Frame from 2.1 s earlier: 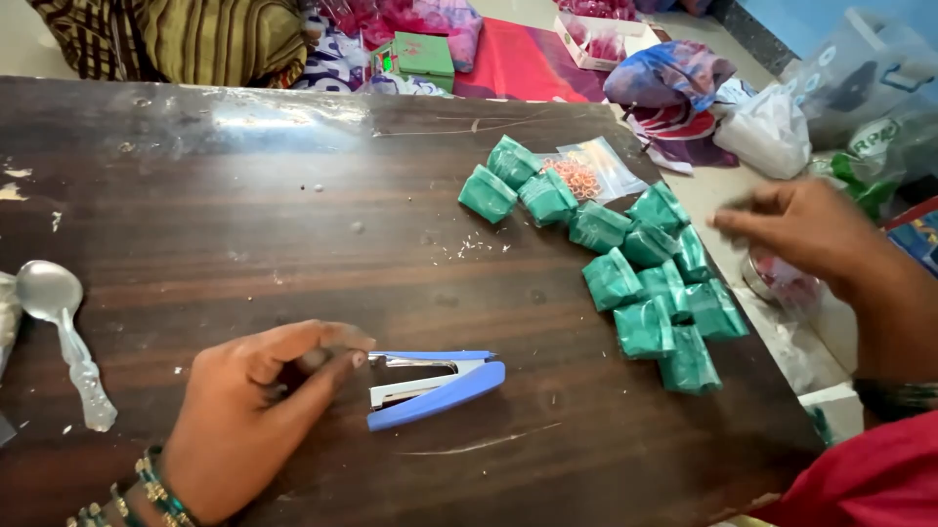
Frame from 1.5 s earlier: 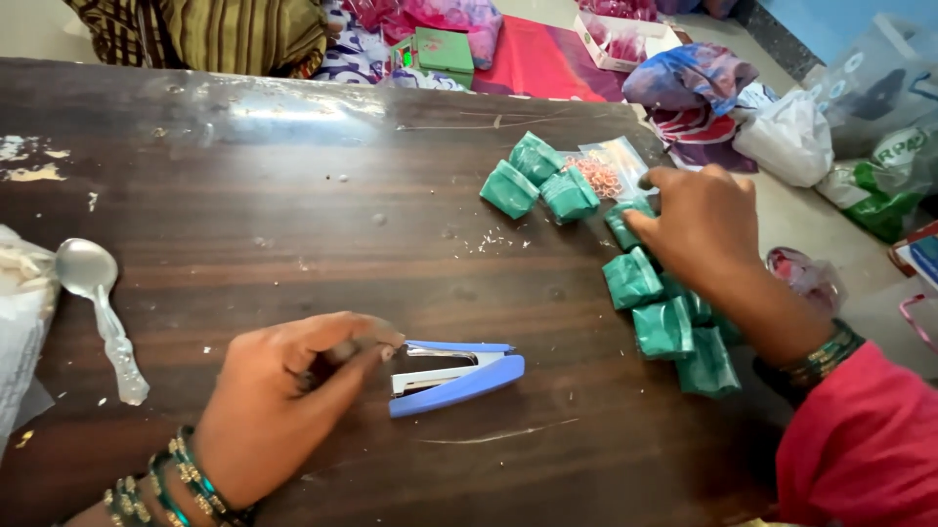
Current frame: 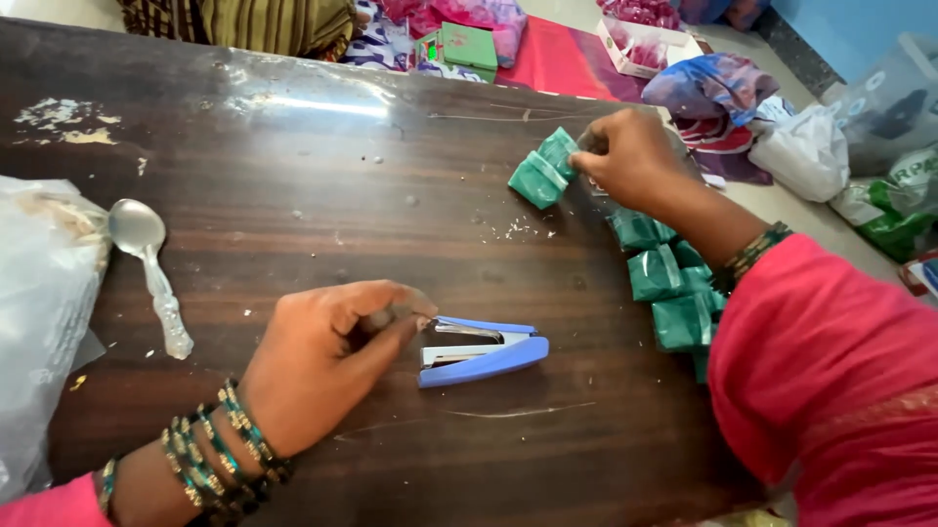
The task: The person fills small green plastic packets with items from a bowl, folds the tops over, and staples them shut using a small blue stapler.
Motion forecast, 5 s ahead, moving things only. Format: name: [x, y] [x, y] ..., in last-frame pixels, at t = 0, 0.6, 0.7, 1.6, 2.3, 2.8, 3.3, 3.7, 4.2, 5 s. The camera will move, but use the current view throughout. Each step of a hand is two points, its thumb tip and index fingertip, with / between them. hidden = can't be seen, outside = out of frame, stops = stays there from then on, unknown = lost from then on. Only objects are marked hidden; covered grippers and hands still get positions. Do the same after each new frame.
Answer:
small folded green packet: [560, 151] [696, 253] [702, 277] stops
small folded green packet: [536, 180] [536, 180] [536, 180] [830, 308] hidden hidden hidden hidden hidden hidden
blue stapler: [482, 351] [482, 351] [482, 351] [482, 351] [482, 351] [464, 367] [462, 379] [461, 381] [463, 400] [537, 376]
left hand: [405, 327]/[417, 300] [401, 313]/[414, 287] [400, 312]/[410, 285] [386, 303]/[396, 275] [391, 287]/[400, 265] [409, 311]/[423, 288] [403, 304]/[413, 277] [406, 353]/[413, 320] [403, 335]/[416, 308] [395, 304]/[402, 282]
right hand: [572, 160]/[585, 156] [736, 246]/[733, 240] [737, 230]/[734, 222] [860, 321]/[866, 312] [787, 279]/[805, 253] [431, 416]/[436, 302] [434, 415]/[445, 313] [441, 420]/[437, 323] [454, 444]/[442, 344] [520, 415]/[533, 331]

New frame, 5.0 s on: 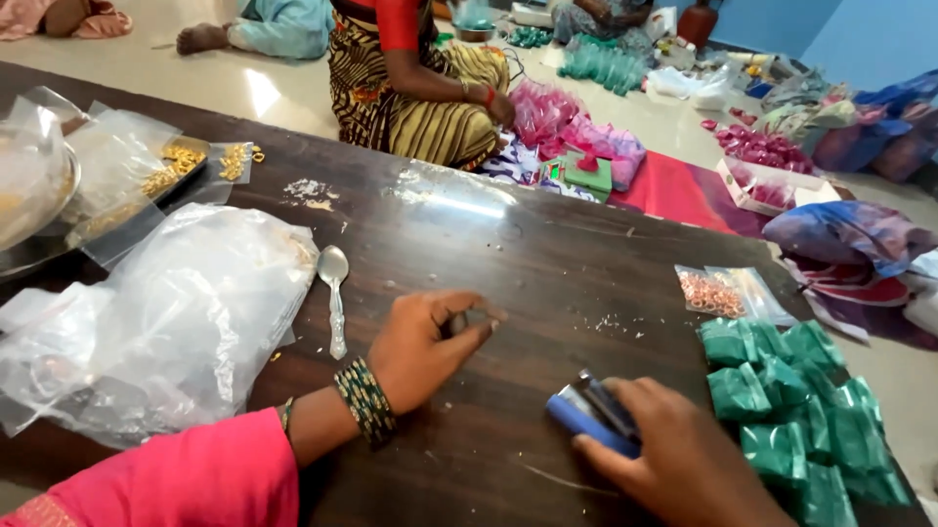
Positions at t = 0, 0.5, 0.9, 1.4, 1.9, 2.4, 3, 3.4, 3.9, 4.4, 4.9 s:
blue stapler: [596, 417] [622, 426] [618, 429] [609, 415] [623, 384] [634, 388] [628, 383] [626, 381] [624, 374] [640, 405] [640, 405]
steel bowl of green powder bags: hidden hidden hidden hidden [389, 130] [389, 130] [346, 54] [307, 104] [341, 133] [449, 272] [456, 305]
left hand: [490, 325]/[498, 312] [521, 464]/[531, 440] [585, 479]/[594, 457] [566, 414]/[576, 398] [529, 333]/[540, 324] [318, 85]/[311, 69] [399, 139]/[383, 67] [360, 127]/[360, 135] [384, 173]/[382, 180] [455, 365]/[452, 361] [390, 354]/[390, 348]
right hand: [576, 445]/[599, 380] [603, 451]/[631, 380] [599, 454]/[613, 374] [590, 439]/[611, 365] [590, 397]/[629, 344] [604, 398]/[655, 340] [599, 396]/[644, 335] [595, 394]/[639, 332] [598, 386]/[640, 335] [612, 331]/[643, 284] [546, 293]/[541, 255]

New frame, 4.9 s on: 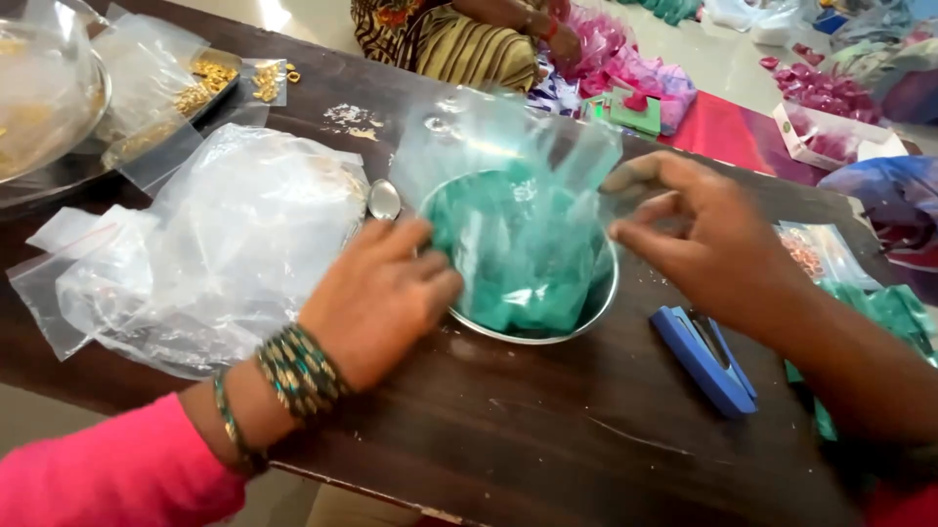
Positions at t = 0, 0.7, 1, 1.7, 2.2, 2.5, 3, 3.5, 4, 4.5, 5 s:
steel bowl of green powder bags: [519, 249] [484, 256] [476, 237] [441, 198] [417, 196] [421, 188] stops
open clear bag of green powder: hidden [563, 258] [554, 243] [640, 323] [623, 308] [639, 299] [619, 291] [648, 253] [652, 285] [639, 284] [659, 279]
left hand: [440, 301]/[439, 295] [464, 350]/[447, 335] [421, 303]/[414, 289] [379, 268]/[376, 274] [342, 242]/[340, 234] [533, 298]/[560, 248] [579, 335]/[575, 270] [589, 294]/[581, 256] [605, 308]/[610, 283] [586, 303]/[587, 292] [602, 310]/[635, 276]
right hand: [612, 241]/[606, 199] [583, 300]/[586, 277] [605, 225]/[610, 208] [676, 334]/[675, 311] [693, 345]/[698, 254] [647, 351]/[672, 297] [653, 337]/[666, 281] [692, 231]/[687, 214] [665, 257]/[664, 236] [681, 269]/[687, 246] [697, 252]/[695, 228]

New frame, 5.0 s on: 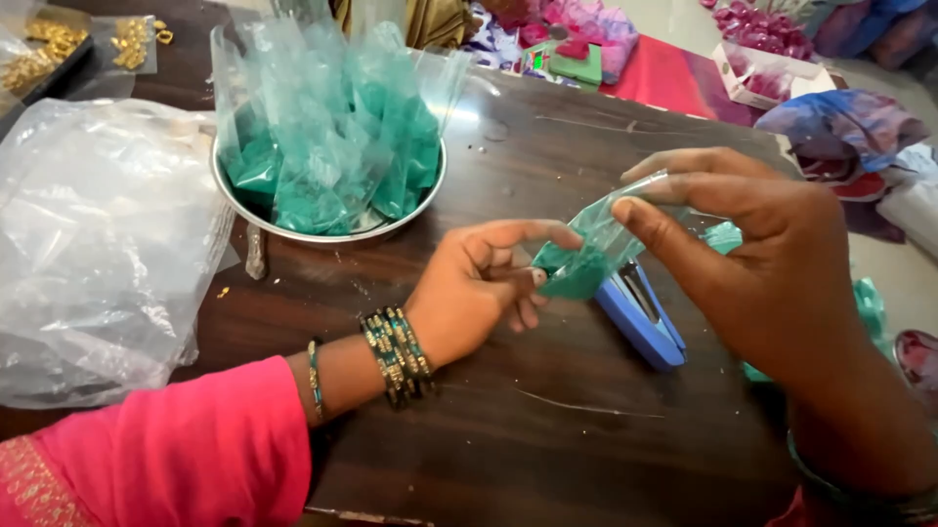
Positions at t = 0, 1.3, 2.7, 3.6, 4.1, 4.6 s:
open clear bag of green powder: [594, 246] [588, 218] [599, 225] [600, 234] [591, 239] [587, 259]
left hand: [540, 281]/[571, 243] [519, 258]/[525, 236] [551, 297]/[518, 285] [546, 302]/[535, 286] [552, 301]/[553, 258] [553, 302]/[557, 260]
right hand: [630, 215]/[627, 189] [582, 305]/[594, 259] [593, 306]/[588, 274] [597, 309]/[624, 280] [592, 296]/[602, 263] [589, 302]/[598, 270]

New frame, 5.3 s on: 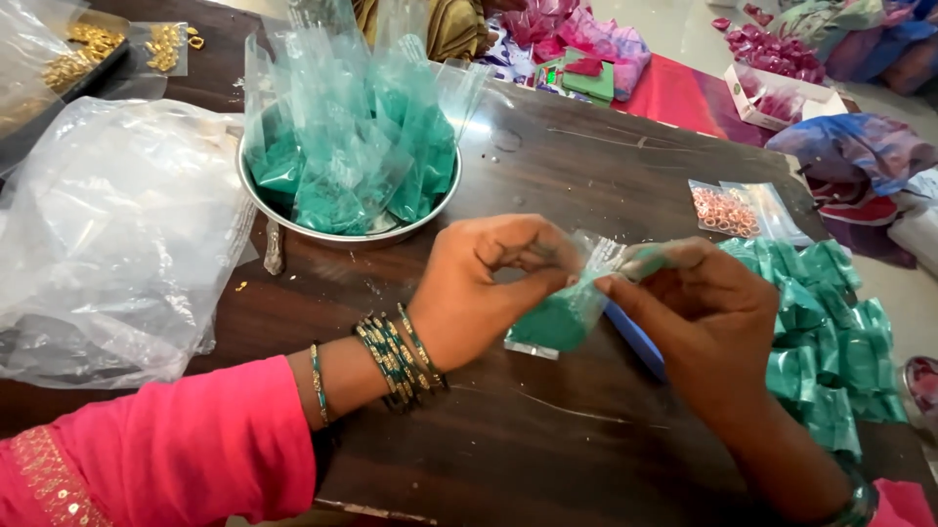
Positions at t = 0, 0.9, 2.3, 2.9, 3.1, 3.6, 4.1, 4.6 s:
open clear bag of green powder: [563, 300] [542, 272] [574, 261] [564, 265] [568, 260] [566, 243] [563, 262] [580, 262]
left hand: [567, 281]/[572, 268] [543, 235]/[534, 222] [563, 199]/[554, 186] [575, 246]/[562, 209] [556, 294]/[553, 226] [555, 279]/[558, 228] [568, 257]/[564, 243] [592, 290]/[597, 269]
right hand: [620, 289]/[643, 263] [556, 337]/[562, 282] [583, 306]/[597, 280] [576, 304]/[582, 293] [589, 294]/[592, 289] [587, 304]/[596, 274] [590, 300]/[611, 259] [583, 316]/[585, 275]

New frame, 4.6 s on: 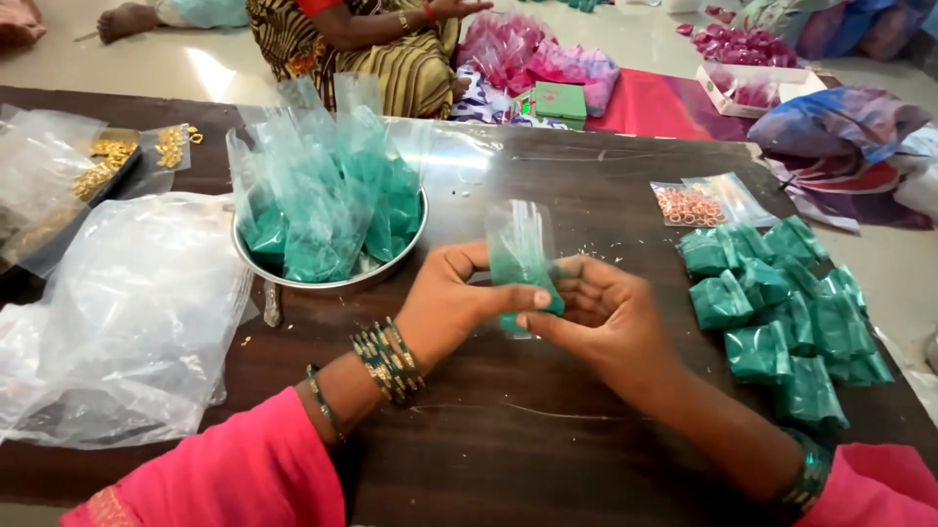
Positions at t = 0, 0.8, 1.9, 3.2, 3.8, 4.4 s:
open clear bag of green powder: [522, 272] [537, 289] [511, 278] [505, 284] [506, 288] [506, 292]
left hand: [533, 296]/[538, 276] [543, 284]/[539, 277] [516, 271]/[514, 267] [506, 272]/[512, 266] [513, 276]/[521, 270] [523, 288]/[521, 294]
right hand: [532, 320]/[531, 283] [524, 330]/[521, 294] [598, 195]/[580, 177] [531, 277]/[549, 222] [522, 289]/[519, 263] [528, 280]/[544, 265]

